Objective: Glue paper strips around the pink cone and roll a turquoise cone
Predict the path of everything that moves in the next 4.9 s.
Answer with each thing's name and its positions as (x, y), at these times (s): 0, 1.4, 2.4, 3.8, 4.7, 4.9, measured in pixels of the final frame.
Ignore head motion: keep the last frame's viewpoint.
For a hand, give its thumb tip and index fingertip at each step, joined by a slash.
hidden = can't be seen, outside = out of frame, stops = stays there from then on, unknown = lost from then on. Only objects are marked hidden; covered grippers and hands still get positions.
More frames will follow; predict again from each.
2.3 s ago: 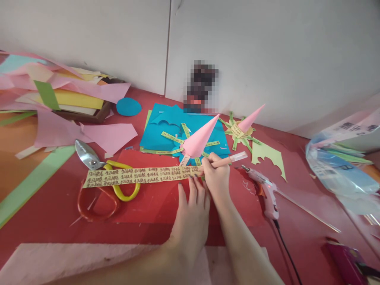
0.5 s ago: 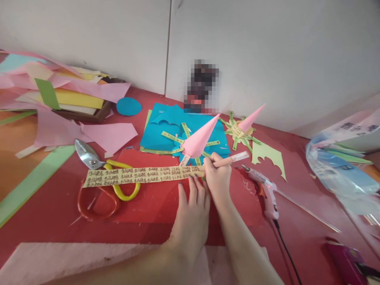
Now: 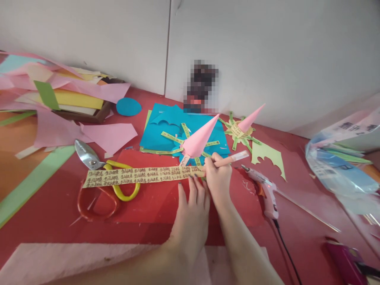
right hand: (210, 160)/(212, 169) (204, 154)/(207, 166) (203, 155)/(208, 169) (199, 158)/(204, 170) stops

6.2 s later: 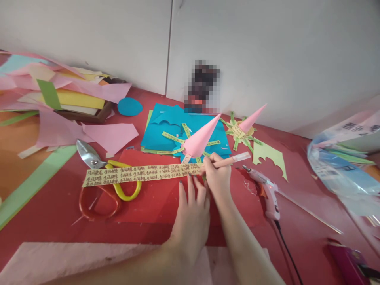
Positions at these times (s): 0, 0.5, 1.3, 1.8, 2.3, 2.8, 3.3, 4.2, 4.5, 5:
pink pen: (226, 162) (224, 161) (225, 161) (226, 161) (227, 161) (226, 161) (226, 160) (231, 161) (236, 164) (237, 164)
right hand: (205, 158)/(208, 170) (205, 160)/(208, 170) (206, 160)/(209, 170) (207, 159)/(210, 170) (208, 160)/(212, 169) (208, 160)/(211, 171) (208, 160)/(211, 171) (211, 158)/(213, 168) (218, 154)/(218, 165) (220, 154)/(218, 164)

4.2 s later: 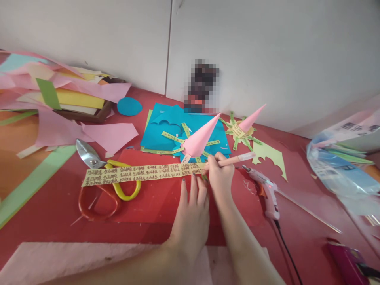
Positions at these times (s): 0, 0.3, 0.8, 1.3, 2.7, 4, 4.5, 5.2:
right hand: (211, 158)/(213, 168) (218, 154)/(217, 165) (219, 154)/(217, 164) (219, 153)/(218, 164) (205, 155)/(209, 167) stops

